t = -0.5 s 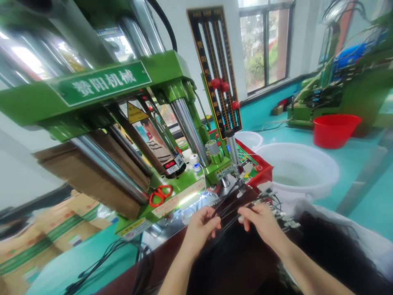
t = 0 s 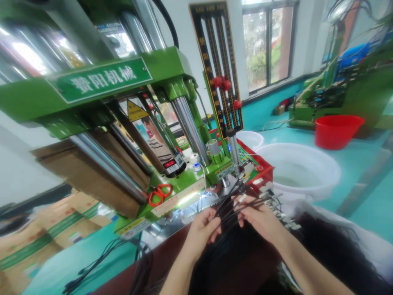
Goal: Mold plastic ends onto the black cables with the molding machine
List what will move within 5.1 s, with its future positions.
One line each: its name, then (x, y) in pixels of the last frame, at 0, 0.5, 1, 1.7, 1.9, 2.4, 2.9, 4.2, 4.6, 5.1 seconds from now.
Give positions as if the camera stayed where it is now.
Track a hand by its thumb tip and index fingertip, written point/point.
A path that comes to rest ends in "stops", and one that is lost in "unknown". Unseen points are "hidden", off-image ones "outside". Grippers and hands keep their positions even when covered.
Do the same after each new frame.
bunch of black cables with metal plugs: (227, 211) (230, 212) (233, 235) (248, 241) (252, 242) (247, 247) (214, 241) (234, 239) (234, 249) (236, 254)
metal fixture bar: hidden hidden hidden hidden hidden hidden (211, 206) (237, 214) stops
left hand: (219, 217)/(216, 222) (221, 217)/(218, 223) (232, 231)/(230, 235) (254, 240)/(260, 252) (255, 235)/(261, 248) (248, 225)/(253, 234) (214, 232)/(219, 235) (235, 229)/(240, 236) (241, 239)/(243, 248) (241, 241)/(245, 251)
right hand: (239, 206)/(235, 203) (251, 192)/(248, 194) (249, 207)/(241, 199) (242, 202)/(229, 198) (232, 214)/(220, 208) (226, 224)/(215, 216) (222, 204)/(217, 205) (248, 227)/(244, 221) (254, 228)/(248, 222) (255, 237)/(248, 222)

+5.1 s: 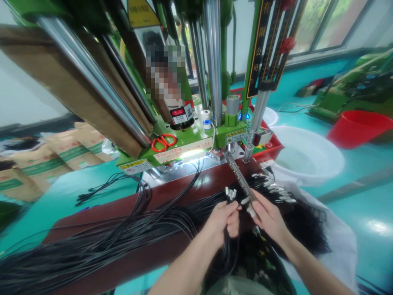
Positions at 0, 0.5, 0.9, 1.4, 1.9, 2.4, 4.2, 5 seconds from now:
bunch of black cables with metal plugs: (231, 209) (216, 201) (225, 204) (223, 204) (222, 203) (221, 202) (221, 209) (219, 211)
metal fixture bar: (240, 179) (238, 178) (237, 181) (233, 185) (235, 183) (234, 184) (232, 190) (228, 190)
left hand: (239, 200)/(239, 208) (224, 189)/(227, 195) (234, 194)/(234, 202) (231, 194)/(231, 202) (230, 187)/(226, 195) (228, 188)/(223, 196) (215, 184)/(214, 193) (213, 185)/(214, 194)
right hand: (253, 200)/(246, 188) (250, 197)/(245, 188) (249, 195)/(243, 187) (245, 200)/(240, 190) (248, 197)/(242, 188) (248, 198)/(241, 189) (246, 199)/(239, 191) (243, 202)/(235, 193)

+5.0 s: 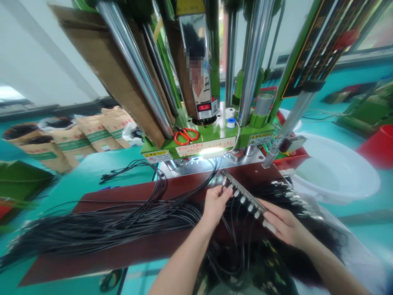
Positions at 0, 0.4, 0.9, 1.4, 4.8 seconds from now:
bunch of black cables with metal plugs: (236, 215) (241, 215) (265, 214) (227, 207) (227, 195)
metal fixture bar: (247, 195) (260, 193) (290, 202) (235, 188) (221, 182)
bunch of black cables with molded ends: (209, 178) (209, 178) (209, 178) (209, 178) (217, 161)
left hand: (232, 187)/(231, 196) (226, 174)/(233, 186) (276, 189)/(277, 188) (204, 183)/(207, 185) (222, 148)/(229, 149)
right hand: (264, 211)/(254, 199) (279, 214)/(270, 201) (309, 240)/(300, 213) (251, 189)/(246, 188) (227, 128)/(225, 132)

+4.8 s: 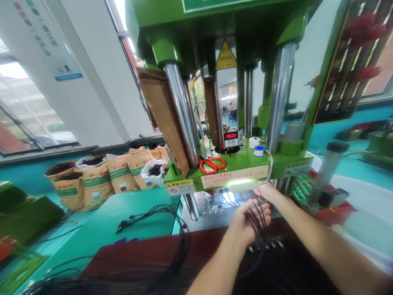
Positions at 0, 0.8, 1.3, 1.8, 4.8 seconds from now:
bunch of black cables with metal plugs: (270, 258) (270, 258) (270, 258) (270, 258) (239, 233)
bunch of black cables with molded ends: (258, 221) outside (112, 210) (151, 214) (158, 210)
metal fixture bar: hidden (251, 211) (260, 226) (250, 226) (235, 218)
left hand: (253, 200)/(261, 201) (266, 292)/outside (125, 191)/(131, 196) (164, 203)/(163, 207) (224, 254)/(219, 249)
right hand: (250, 174)/(248, 177) (270, 194)/(269, 196) (282, 219)/(279, 214) (293, 239)/(274, 235) unknown

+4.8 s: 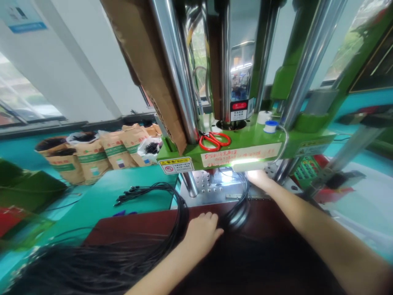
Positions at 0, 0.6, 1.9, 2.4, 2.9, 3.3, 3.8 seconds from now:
bunch of black cables with metal plugs: (238, 210) (246, 207) (244, 200) stops
left hand: (223, 228)/(218, 223) (235, 221)/(234, 222) (231, 172)/(229, 171) (227, 174)/(227, 173) (237, 171)/(235, 168) (232, 170)/(232, 168) unknown

